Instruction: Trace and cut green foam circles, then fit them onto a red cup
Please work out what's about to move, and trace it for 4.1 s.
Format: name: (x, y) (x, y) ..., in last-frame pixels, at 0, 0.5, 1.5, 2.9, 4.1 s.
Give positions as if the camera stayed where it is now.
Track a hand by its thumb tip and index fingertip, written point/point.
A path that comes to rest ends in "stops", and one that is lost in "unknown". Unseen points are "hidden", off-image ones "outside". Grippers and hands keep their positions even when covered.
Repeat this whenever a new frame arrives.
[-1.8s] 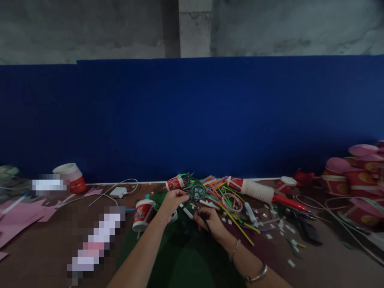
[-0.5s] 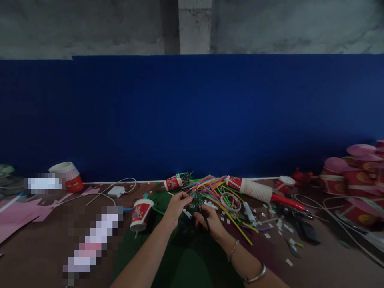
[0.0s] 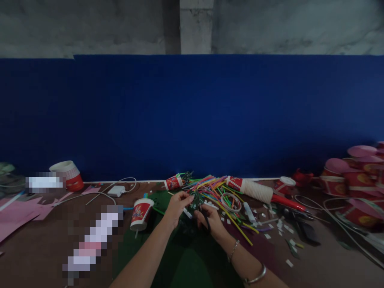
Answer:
left hand: (195, 197)/(191, 200) (195, 198)/(190, 201) (191, 204)/(187, 204) (197, 198)/(192, 205) (199, 203)/(197, 203)

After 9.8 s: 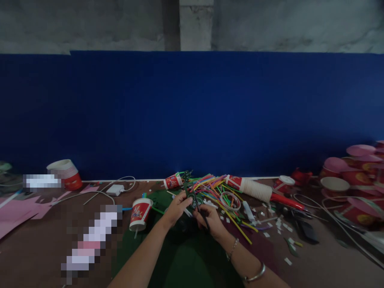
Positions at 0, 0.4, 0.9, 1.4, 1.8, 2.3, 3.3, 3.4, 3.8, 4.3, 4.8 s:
black-handled scissors: (199, 210) (200, 209) (200, 210) (199, 210) (200, 209) (197, 226) stops
left hand: (193, 199)/(194, 202) (193, 196)/(193, 202) (194, 198)/(195, 202) (192, 197)/(192, 204) (194, 198)/(195, 203) (192, 213)/(189, 220) (193, 213)/(190, 221) (193, 213)/(190, 221) (192, 211)/(191, 219) (194, 213)/(190, 222) (192, 212)/(188, 222)
right hand: (192, 213)/(196, 217) (193, 211)/(197, 215) (192, 214)/(196, 216) (191, 214)/(196, 217) (191, 213)/(195, 216) (187, 231)/(192, 233) (189, 229)/(194, 234) stops

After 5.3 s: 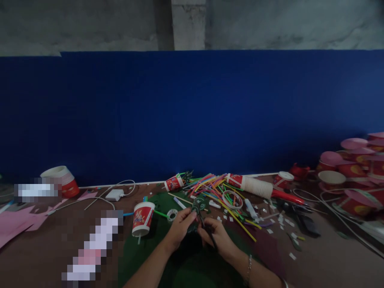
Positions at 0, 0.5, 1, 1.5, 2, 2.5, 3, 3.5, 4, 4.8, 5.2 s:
black-handled scissors: (203, 226) (204, 226) (204, 225) (205, 226) (206, 225) (206, 226) (206, 226) (206, 227) (206, 227) (214, 213) (214, 211)
left hand: (198, 213)/(197, 222) (196, 215)/(194, 224) (195, 210)/(192, 222) (195, 212)/(193, 222) (193, 210)/(190, 221) (192, 210)/(187, 220) (190, 208)/(185, 218) (190, 208)/(185, 219) (190, 209)/(185, 218) (186, 218)/(191, 215) (201, 205)/(195, 201)
right hand: (196, 229)/(200, 233) (196, 230)/(201, 235) (196, 228)/(200, 232) (197, 227)/(200, 230) (195, 229)/(201, 231) (195, 230)/(200, 234) (196, 232)/(200, 234) (195, 233)/(200, 234) (196, 233)/(201, 235) (206, 210)/(213, 212) (204, 211)/(208, 218)

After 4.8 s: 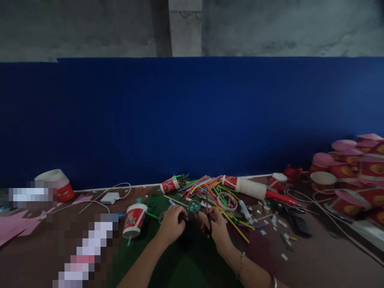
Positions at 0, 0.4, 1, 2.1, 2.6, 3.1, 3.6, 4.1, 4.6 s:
black-handled scissors: (208, 215) (208, 213) (199, 224) (202, 224) (201, 225) (202, 224) stops
green circle with white pattern: (194, 207) (194, 207) (183, 205) (188, 206) (189, 208) stops
left hand: (181, 221)/(186, 218) (196, 207)/(191, 204) (187, 208)/(183, 214) (188, 210)/(188, 215) (189, 209)/(186, 209) (190, 210)/(190, 213) stops
right hand: (200, 212)/(207, 215) (199, 213)/(203, 221) (192, 228)/(194, 226) (191, 227)/(196, 230) (191, 229)/(195, 229) (194, 224)/(198, 229) (194, 224)/(199, 229) stops

